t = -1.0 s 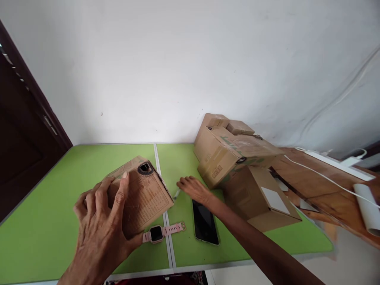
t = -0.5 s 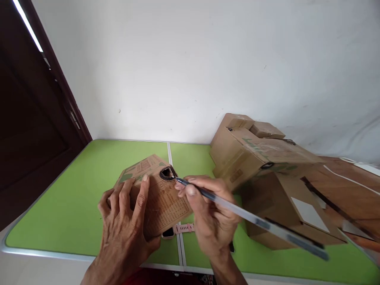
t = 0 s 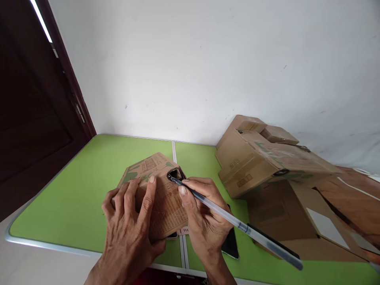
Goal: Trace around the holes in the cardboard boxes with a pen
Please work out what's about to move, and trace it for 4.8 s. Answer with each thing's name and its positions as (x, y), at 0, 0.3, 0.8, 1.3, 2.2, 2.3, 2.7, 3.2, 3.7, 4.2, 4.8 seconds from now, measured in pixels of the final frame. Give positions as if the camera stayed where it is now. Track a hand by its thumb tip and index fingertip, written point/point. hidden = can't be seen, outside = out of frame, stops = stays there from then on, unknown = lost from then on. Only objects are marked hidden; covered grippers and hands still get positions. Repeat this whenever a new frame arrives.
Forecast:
small cardboard box with green print: (156, 194) (157, 195) (156, 196) (158, 195) (153, 194) (153, 194) (154, 196) (153, 195) (160, 196) (142, 188) (140, 184)
black and clear pen: (234, 222) (230, 224) hidden hidden (201, 198) (201, 197) (194, 195) stops
smartphone in clear case: (230, 240) (230, 240) (230, 240) (230, 240) (230, 240) (230, 240) (228, 223) (238, 239) outside (208, 252) hidden
left hand: (152, 226)/(154, 179) (151, 225)/(155, 180) (150, 223)/(151, 178) (149, 223)/(150, 179) (145, 219)/(135, 174) (146, 219)/(136, 174) (156, 219)/(137, 174) (154, 220)/(135, 174) (153, 220)/(144, 177) (140, 214)/(139, 182) (142, 215)/(135, 181)
right hand: (180, 186)/(179, 184) (178, 187)/(177, 185) (185, 193)/(185, 192) (195, 180)/(194, 183) unknown

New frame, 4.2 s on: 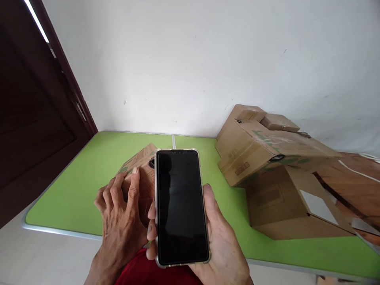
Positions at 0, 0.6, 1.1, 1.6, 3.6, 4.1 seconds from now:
small cardboard box with green print: (141, 176) (134, 173) (154, 188) (151, 187) (82, 143) (93, 123)
smartphone in clear case: hidden hidden (226, 215) (212, 215) hidden hidden
left hand: (140, 200)/(136, 170) (142, 200)/(133, 169) (148, 208)/(128, 166) (151, 209)/(137, 168) (77, 154)/(87, 155) (117, 147)/(79, 142)
right hand: (207, 181)/(155, 206) (201, 187)/(151, 210) (222, 196)/(209, 205) (215, 205)/(222, 214) (119, 169)/(127, 144) (106, 133)/(114, 125)

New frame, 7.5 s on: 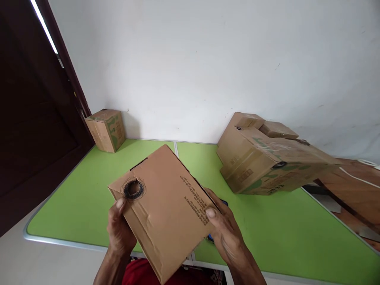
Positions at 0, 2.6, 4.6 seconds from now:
flat cardboard box with white label: (165, 210) (183, 199) (183, 196)
left hand: (124, 196)/(131, 191) (161, 219)/(137, 173) (169, 188)/(160, 164)
right hand: (208, 205)/(191, 185) (196, 222)/(192, 213) (195, 215)/(186, 226)

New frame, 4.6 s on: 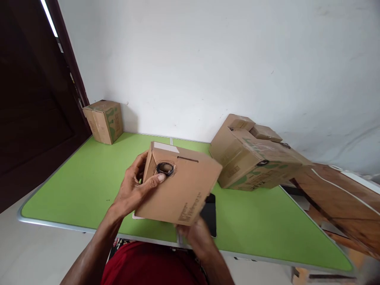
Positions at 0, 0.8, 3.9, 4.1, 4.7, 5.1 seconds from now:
black and clear pen: hidden hidden (193, 230) (202, 236) (242, 248) (235, 237)
flat cardboard box with white label: (177, 184) (162, 209) (177, 238) (173, 241) stops
left hand: (166, 174)/(158, 154) (160, 188)/(151, 169) (165, 233)/(150, 178) (163, 228)/(148, 177) (160, 217)/(143, 173) (162, 217)/(146, 176)
right hand: (186, 201)/(178, 211) (168, 187)/(176, 186) (196, 231)/(189, 226) (186, 230)/(181, 225) (206, 222)/(203, 222) (195, 210)/(189, 206)

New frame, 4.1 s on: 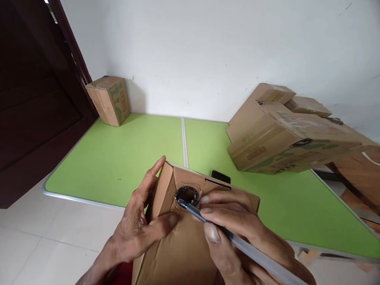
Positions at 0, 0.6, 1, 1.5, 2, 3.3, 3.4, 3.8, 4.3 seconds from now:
black and clear pen: (237, 241) (307, 267) (295, 250) outside (199, 161) stops
smartphone in clear case: (220, 177) (220, 177) (220, 177) (220, 177) (220, 177) (255, 205) (247, 207) (215, 208) (180, 209)
flat cardboard box with white label: (187, 228) (190, 231) (189, 228) (156, 203) (159, 198) (166, 198) (166, 200) (158, 198) (146, 196)
left hand: (176, 215)/(158, 160) (173, 204)/(152, 156) (175, 204)/(156, 159) (144, 177)/(128, 153) (145, 174)/(128, 157) (153, 175)/(136, 158) (156, 176)/(138, 158) unknown
right hand: (203, 220)/(199, 217) (229, 214)/(227, 215) (215, 200)/(209, 195) (301, 168)/(278, 188) (190, 166)/(194, 164) (257, 203)/(228, 192) (270, 203)/(217, 196) unknown

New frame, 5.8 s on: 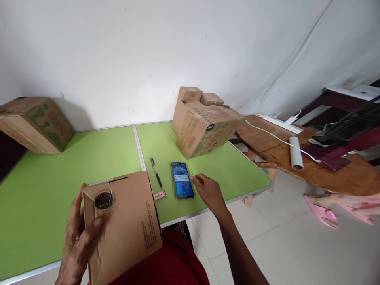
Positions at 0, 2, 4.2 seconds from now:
flat cardboard box with white label: hidden (24, 171) (81, 144)
left hand: (101, 208)/(83, 188) (70, 185)/(45, 175) (205, 142)/(182, 116)
right hand: (186, 175)/(191, 183) (35, 184)/(45, 161) unknown

